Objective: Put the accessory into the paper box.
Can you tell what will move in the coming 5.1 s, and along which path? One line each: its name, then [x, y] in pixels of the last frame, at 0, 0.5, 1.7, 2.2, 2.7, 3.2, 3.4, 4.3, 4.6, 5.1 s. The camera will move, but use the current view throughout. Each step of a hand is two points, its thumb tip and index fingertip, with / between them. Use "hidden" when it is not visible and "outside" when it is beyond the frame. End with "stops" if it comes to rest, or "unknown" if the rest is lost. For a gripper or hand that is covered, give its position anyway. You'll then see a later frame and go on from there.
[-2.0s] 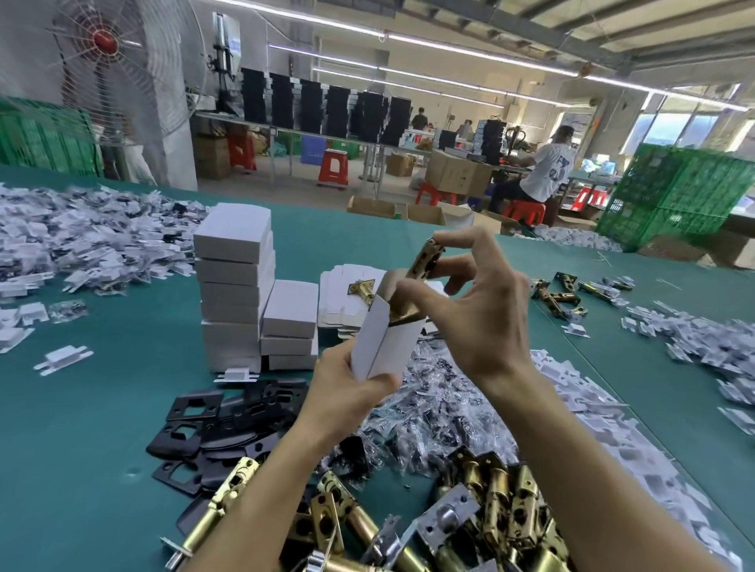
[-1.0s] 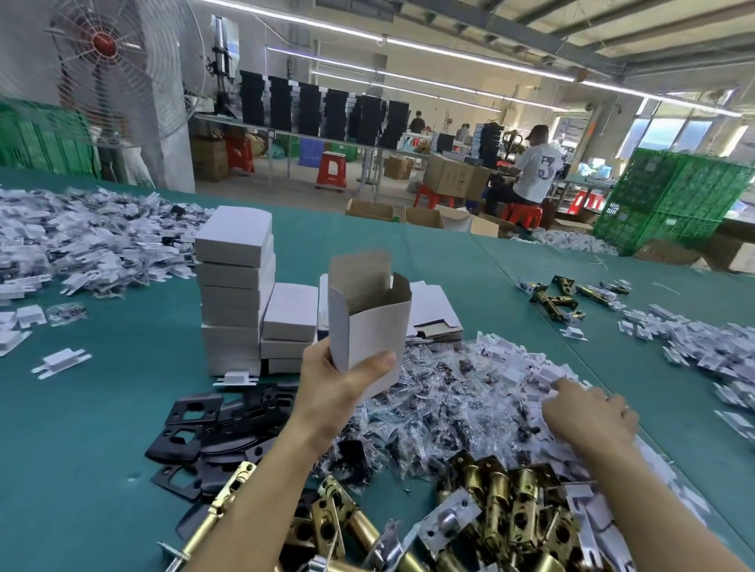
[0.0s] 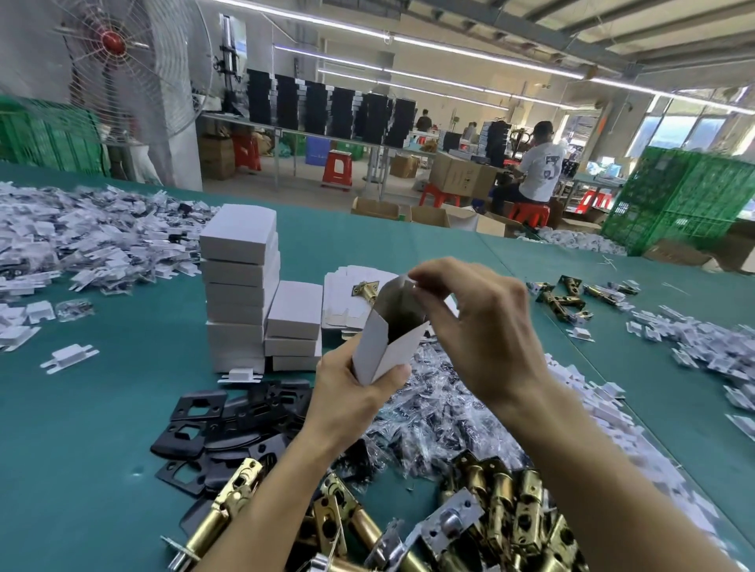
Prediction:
white paper box: [388, 336] [387, 339] [375, 330] [333, 304] [344, 298] [354, 303] [363, 307] [376, 331] [378, 339] [378, 346]
black strike plate: [356, 458] [356, 458] [356, 458] [356, 458] [347, 438] [412, 409] [406, 407] [387, 312] [386, 314] hidden
left hand: [407, 365]/[401, 358] [406, 361]/[401, 349] [392, 353]/[392, 345] [346, 329]/[334, 321] [366, 332]/[353, 315] [378, 335]/[369, 313] [389, 348]/[377, 323] [394, 371]/[386, 346] [400, 379]/[394, 352] [400, 380]/[393, 356]
right hand: [420, 290]/[415, 277] [419, 293]/[407, 285] [396, 299]/[392, 316] [361, 453]/[356, 424] [349, 448]/[350, 429] [413, 395]/[408, 410] [410, 406]/[406, 408] [398, 304]/[401, 269] [387, 312]/[375, 313] [388, 321]/[373, 324]

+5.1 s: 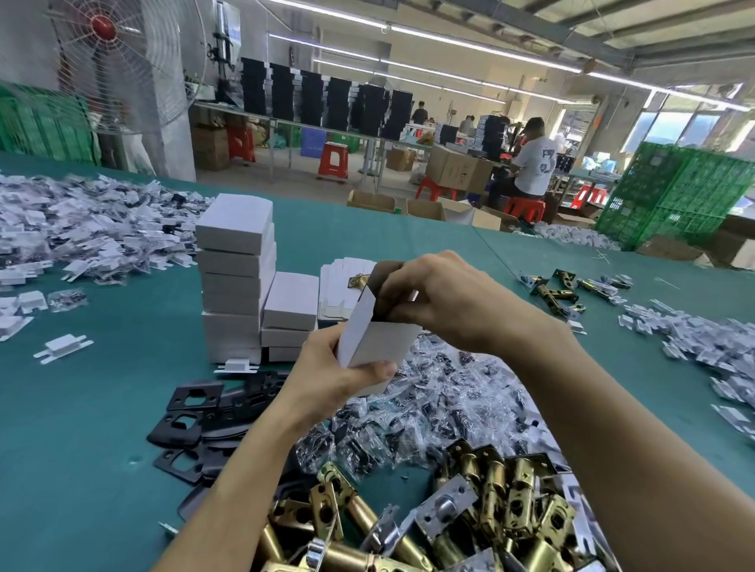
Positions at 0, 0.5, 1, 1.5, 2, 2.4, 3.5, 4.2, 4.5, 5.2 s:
white paper box: [375, 336] [360, 317] [360, 314] [372, 329] [384, 338] [385, 338] [398, 406] [393, 413] stops
small clear bag of screws: hidden hidden [412, 430] [444, 300] [392, 301] hidden hidden hidden hidden hidden
left hand: [397, 369]/[390, 346] [380, 347]/[366, 328] [381, 342]/[368, 322] [391, 361]/[376, 340] [398, 373]/[390, 350] [399, 370]/[394, 347] [408, 377]/[389, 342] [395, 387]/[368, 376] [397, 363]/[387, 351] [390, 377]/[384, 366]
right hand: [385, 311]/[370, 314] [433, 280]/[421, 279] [389, 426]/[393, 414] [456, 290]/[456, 285] [397, 307]/[386, 283] [397, 338]/[376, 311] [429, 381]/[412, 366] [413, 366]/[410, 356] [407, 375]/[410, 359] [414, 381]/[409, 367]

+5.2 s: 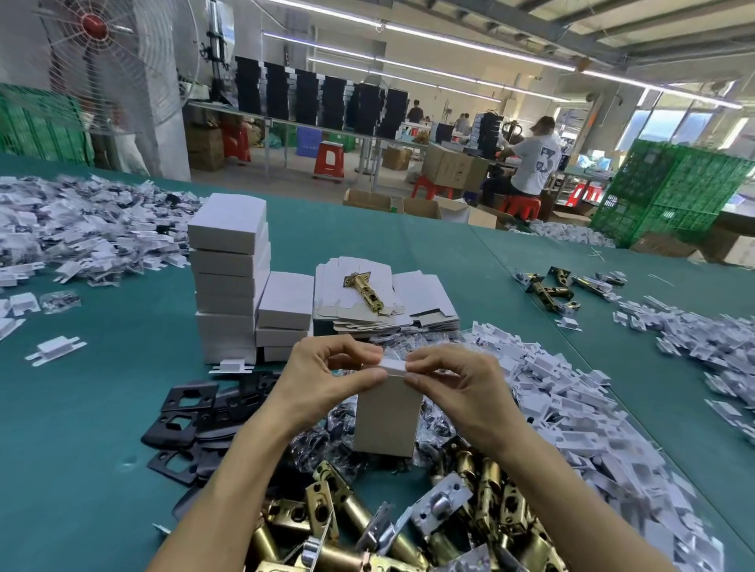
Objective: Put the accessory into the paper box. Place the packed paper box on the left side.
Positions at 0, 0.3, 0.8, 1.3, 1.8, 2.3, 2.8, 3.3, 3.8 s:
white paper box: [388, 410] [387, 410] [384, 325] [312, 284] [297, 288] [289, 283] stops
brass lock cylinder: [366, 291] [366, 291] [366, 291] [366, 291] [366, 291] [363, 286] [376, 291] [416, 292] [412, 283]
left hand: [384, 376]/[378, 364] [385, 390]/[379, 371] [372, 329]/[353, 322] [315, 302]/[291, 297] [305, 287]/[277, 308] [299, 297]/[261, 310] [369, 327]/[370, 307] [374, 315]/[357, 305] [341, 284]/[350, 270]
right hand: [409, 379]/[404, 366] [405, 397]/[400, 375] [417, 326]/[423, 306] [352, 312]/[370, 281] [377, 345]/[372, 341] [374, 314]/[363, 292] [388, 303]/[377, 299] [426, 300]/[418, 289] [423, 290]/[414, 282]

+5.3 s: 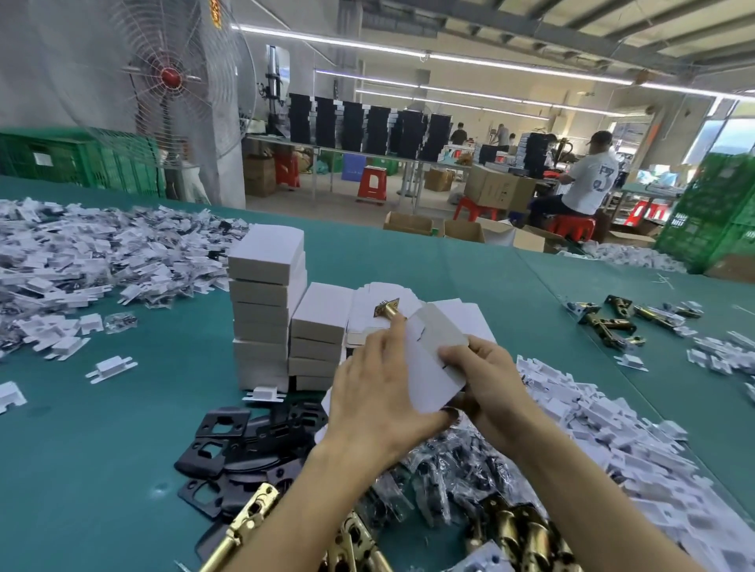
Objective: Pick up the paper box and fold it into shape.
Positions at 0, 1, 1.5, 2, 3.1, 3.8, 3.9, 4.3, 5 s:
white paper box: [422, 363] [415, 399] [386, 380] [392, 383] [380, 397] [380, 401] [382, 405] [375, 410] [369, 413]
left hand: [458, 409]/[403, 310] [441, 452]/[426, 332] [427, 405]/[398, 352] [426, 402]/[396, 362] [431, 420]/[407, 322] [431, 421]/[413, 318] [431, 422]/[416, 321] [429, 413]/[407, 344] [438, 395]/[409, 350]
right hand: [437, 354]/[432, 354] [431, 395]/[417, 384] [425, 383]/[420, 380] [415, 385]/[395, 394] [419, 376]/[416, 359] [431, 390]/[423, 370] [433, 392]/[419, 372] [435, 384]/[417, 357] [413, 387]/[411, 379]

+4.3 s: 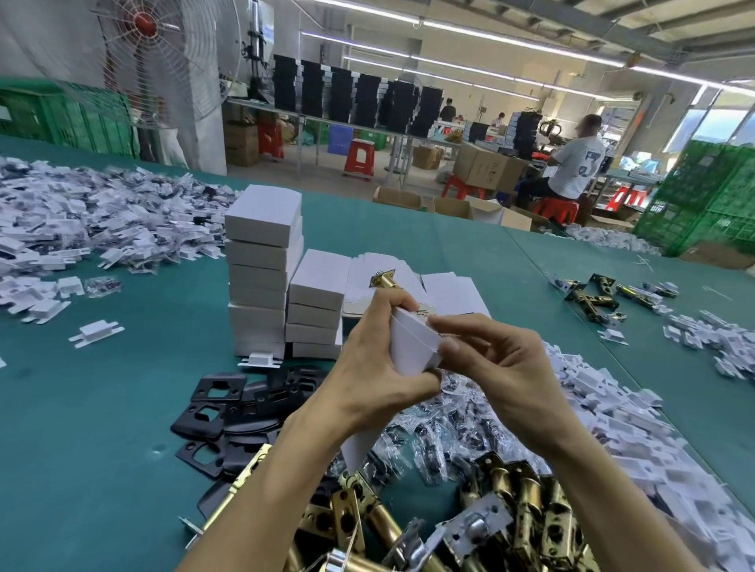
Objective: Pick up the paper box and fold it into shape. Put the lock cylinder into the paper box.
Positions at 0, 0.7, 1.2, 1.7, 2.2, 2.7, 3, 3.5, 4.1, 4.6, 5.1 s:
white paper box: [406, 357] [403, 357] [398, 385] [401, 387] [425, 289] [352, 307] [344, 284] [352, 292] [365, 296] [396, 337] [389, 330]
brass lock cylinder: [380, 519] [380, 519] [380, 519] [380, 519] [380, 519] [380, 519] [380, 519] [390, 472] [422, 460] [454, 271] [406, 267]
left hand: [435, 375]/[414, 308] [446, 356]/[417, 313] [446, 354]/[426, 293] [422, 323]/[424, 309] [391, 281]/[360, 283] [387, 287]/[365, 275] [387, 305]/[364, 257] [378, 314]/[373, 287] [383, 329]/[375, 297] [406, 372]/[410, 344] [409, 369]/[411, 328]
right hand: [443, 346]/[427, 319] [422, 347]/[421, 340] [448, 329]/[440, 317] [447, 334]/[433, 316] [460, 315]/[488, 260] [396, 368]/[409, 357] [361, 495]/[357, 458] [383, 459]/[371, 414] [420, 449]/[398, 404] [465, 274]/[488, 222] [408, 276]/[409, 225]

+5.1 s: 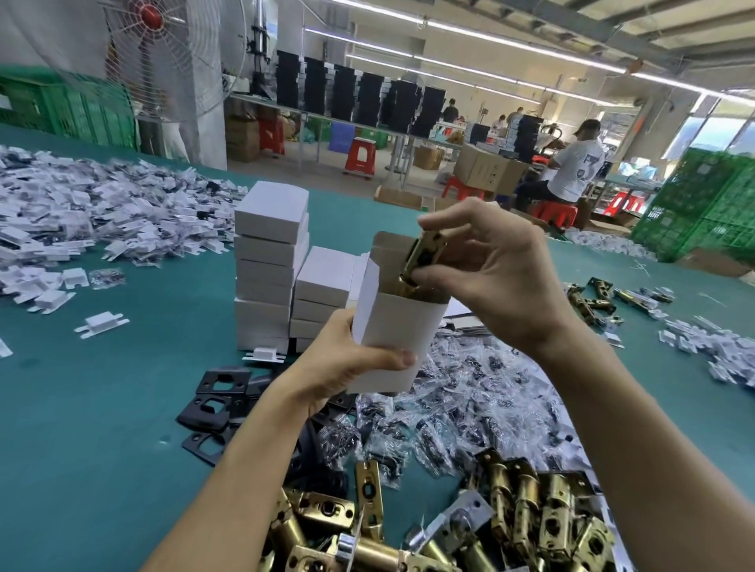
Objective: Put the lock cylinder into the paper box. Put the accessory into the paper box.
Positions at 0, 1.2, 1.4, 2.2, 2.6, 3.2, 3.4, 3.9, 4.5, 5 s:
white paper box: [395, 327] [412, 295] [416, 295] [410, 311] [413, 312] [420, 318] [419, 321] [416, 315] [360, 265] [343, 260]
brass lock cylinder: [419, 265] [395, 286] [398, 292] hidden hidden hidden hidden hidden hidden hidden
left hand: [415, 365]/[416, 325] [442, 354]/[433, 328] [444, 350]/[437, 327] [430, 345]/[418, 337] [430, 346]/[422, 345] [423, 347]/[420, 321] [423, 345]/[418, 303] [416, 342]/[416, 320] [378, 306]/[365, 297] [360, 298]/[340, 286]
right hand: [415, 274]/[418, 225] [543, 377]/[528, 371] [549, 382]/[536, 375] [432, 277]/[419, 274] [429, 287]/[430, 299] [466, 283]/[448, 274] [467, 287]/[449, 276] [451, 305]/[422, 300] [436, 290]/[442, 290] [341, 393]/[325, 382]

